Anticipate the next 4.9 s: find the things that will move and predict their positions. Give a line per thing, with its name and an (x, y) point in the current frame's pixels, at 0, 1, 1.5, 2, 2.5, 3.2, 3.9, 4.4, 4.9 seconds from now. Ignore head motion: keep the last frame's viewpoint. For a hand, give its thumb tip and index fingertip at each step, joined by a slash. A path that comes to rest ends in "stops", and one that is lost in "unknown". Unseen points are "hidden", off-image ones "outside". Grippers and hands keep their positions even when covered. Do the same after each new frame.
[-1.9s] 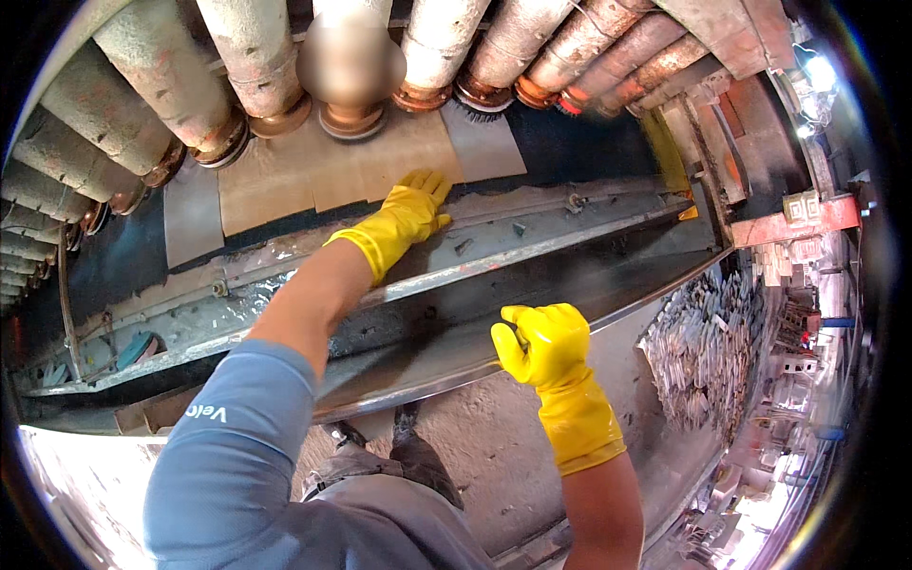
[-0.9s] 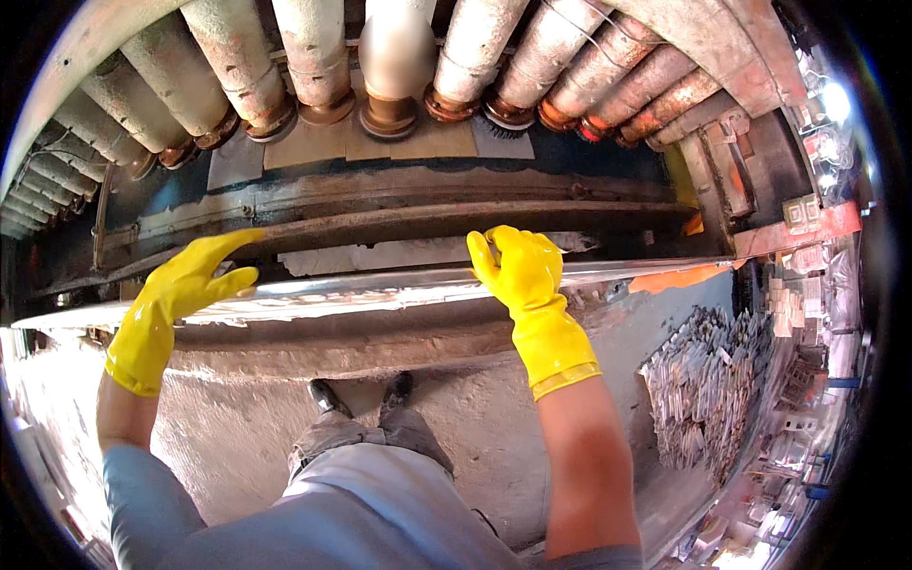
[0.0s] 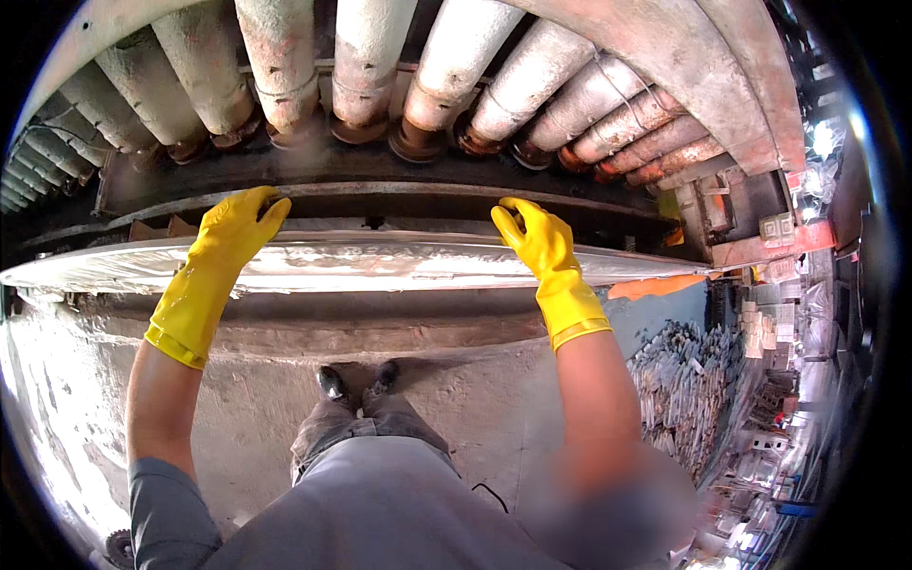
small square beige stone tile: (471, 138) (471, 138) (472, 159) (473, 160) (560, 217) (675, 443) (721, 368) (736, 310) (715, 233)
left hand: (284, 202)/(270, 190) (266, 201)/(245, 189) (262, 234)/(239, 216) (259, 262)/(235, 242) (249, 279)/(229, 261) (658, 438)/(654, 434) (712, 360)/(707, 361) (728, 305)/(723, 304) (711, 230)/(702, 227)
right hand: (497, 213)/(508, 204) (477, 167)/(481, 138) (476, 180)/(480, 142) (492, 175)/(480, 155) (575, 228)/(579, 224) (663, 446)/(668, 438) (718, 415)/(725, 408) (727, 358)/(728, 352) (729, 312)/(727, 306)

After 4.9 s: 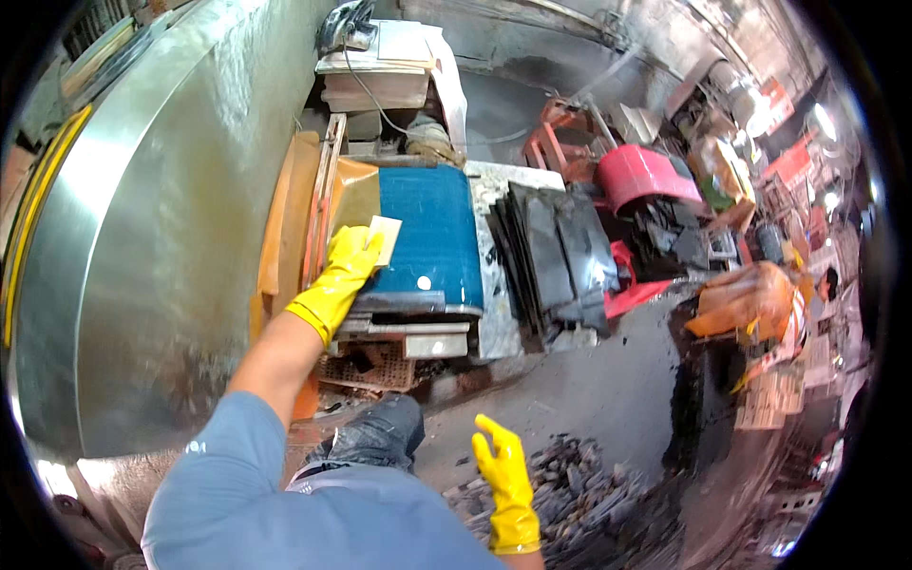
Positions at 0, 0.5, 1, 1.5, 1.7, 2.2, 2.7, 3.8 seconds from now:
small square beige stone tile: (380, 241) (364, 221) (368, 219) (368, 218) (364, 217) (396, 275) (390, 288) (393, 289)
handheld electric air blower: (346, 28) (346, 28) (347, 36) (436, 114) (539, 191) (590, 370) (589, 341) (575, 335)
left hand: (381, 237)/(371, 238) (357, 219)/(361, 215) (360, 234)/(357, 227) (354, 228)/(353, 226) (352, 223)/(350, 221) (381, 275)/(383, 273) (371, 286)/(378, 288) (370, 282)/(379, 288)
right hand: (476, 436)/(482, 418) (460, 237)/(455, 234) (367, 6)/(359, 10) (478, 71)/(448, 105) (578, 158)/(558, 192) (599, 321)/(592, 345) (597, 298)/(598, 327) (577, 286)/(581, 319)

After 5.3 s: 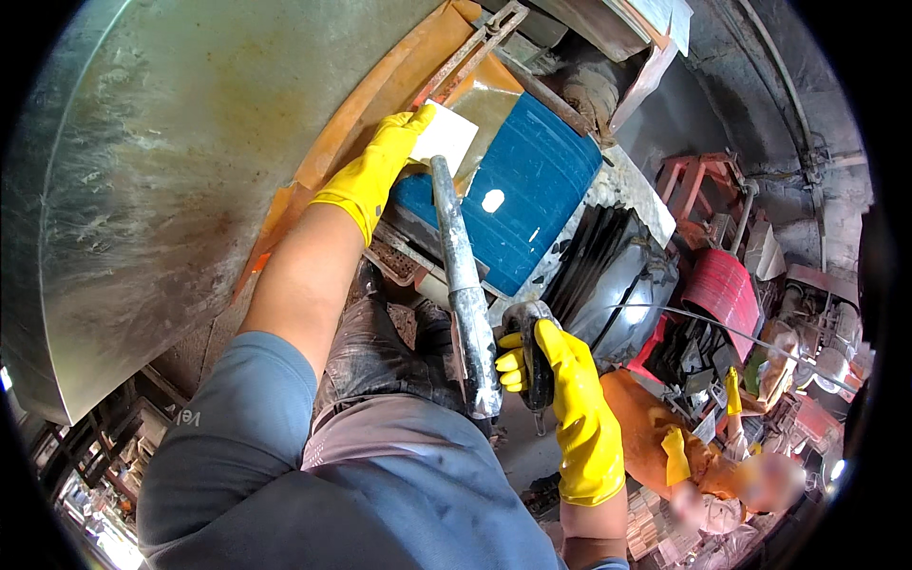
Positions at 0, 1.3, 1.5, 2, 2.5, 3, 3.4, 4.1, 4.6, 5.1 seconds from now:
small square beige stone tile: (443, 138) (441, 138) (442, 141) (440, 143) (443, 146) (444, 157) (443, 157) (443, 150) (440, 141) (440, 141)
handheld electric air blower: (496, 356) (505, 346) (507, 347) (509, 349) (514, 351) (521, 358) (520, 358) (516, 356) (497, 348) (488, 355)
right hand: (546, 320)/(509, 339) (559, 303)/(523, 327) (557, 307)/(523, 331) (558, 313)/(526, 335) (563, 314)/(530, 336) (564, 326)/(538, 344) (561, 325)/(536, 344) (554, 327)/(531, 345) (533, 326)/(512, 343) (523, 336)/(500, 351)

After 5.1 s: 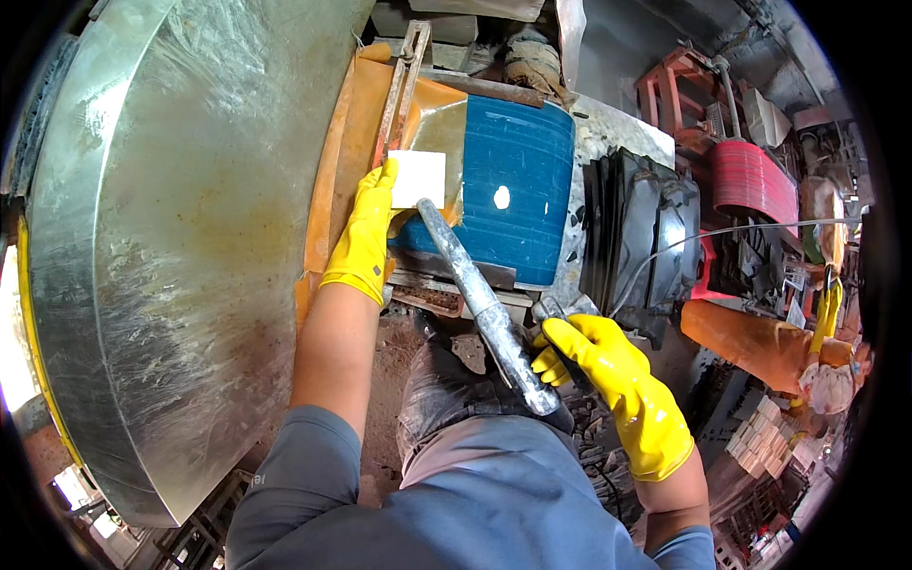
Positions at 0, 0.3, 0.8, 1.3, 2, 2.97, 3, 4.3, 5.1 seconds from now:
small square beige stone tile: (416, 180) (415, 180) (412, 172) (411, 172) (413, 172) (456, 261) (458, 265) (471, 231) (471, 231)
handheld electric air blower: (527, 355) (521, 356) (520, 363) (512, 371) (497, 374) (569, 422) (571, 422) (546, 361) (544, 353)
left hand: (392, 160)/(405, 163) (391, 161)/(403, 164) (392, 164)/(400, 161) (388, 165)/(396, 162) (391, 164)/(399, 161) (441, 266)/(444, 250) (443, 268)/(446, 252) (446, 230)/(455, 222) (447, 230)/(457, 224)
right hand: (550, 324)/(541, 346) (546, 322)/(537, 346) (544, 323)/(535, 341) (543, 324)/(537, 344) (544, 327)/(541, 345) (601, 405)/(607, 410) (601, 408)/(607, 412) (585, 369)/(588, 379) (584, 357)/(583, 371)

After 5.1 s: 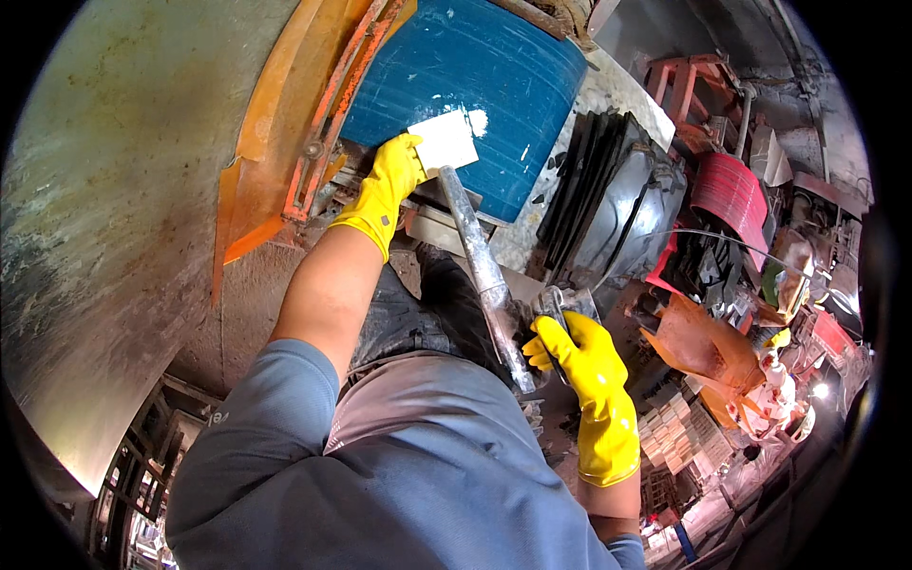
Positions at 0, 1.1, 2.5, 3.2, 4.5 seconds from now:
small square beige stone tile: (442, 144) (418, 65) (396, 68) (442, 137) (78, 350)
handheld electric air blower: (526, 329) (533, 403) hidden hidden hidden
left hand: (416, 136)/(428, 133) (398, 50)/(407, 47) (379, 58)/(370, 60) (386, 81)/(383, 72) (86, 356)/(89, 341)

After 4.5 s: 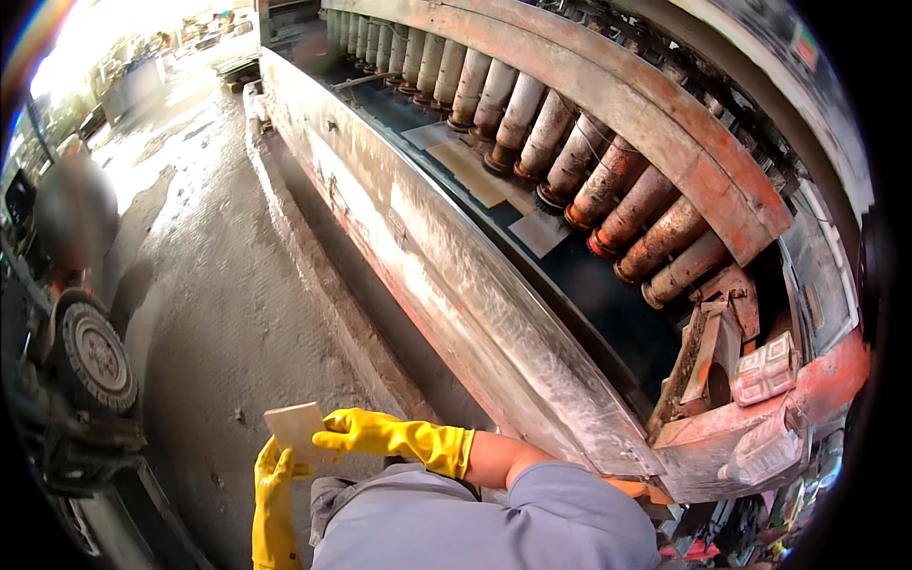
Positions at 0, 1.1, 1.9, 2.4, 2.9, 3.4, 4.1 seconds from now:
small square beige stone tile: (296, 430) (473, 190) (505, 215) (517, 205) (513, 173) hidden hidden
left hand: (294, 450)/(292, 430) (388, 146)/(392, 132) (396, 135)/(396, 128) (408, 126)/(408, 120) (426, 120)/(424, 115) (437, 122)/(434, 116) (449, 133)/(443, 133)
right hand: (318, 439)/(315, 437) (486, 212)/(483, 216) (507, 228)/(513, 242) (509, 226)/(520, 217) (521, 202)/(526, 193) (526, 205)/(531, 204) (543, 205)/(550, 216)

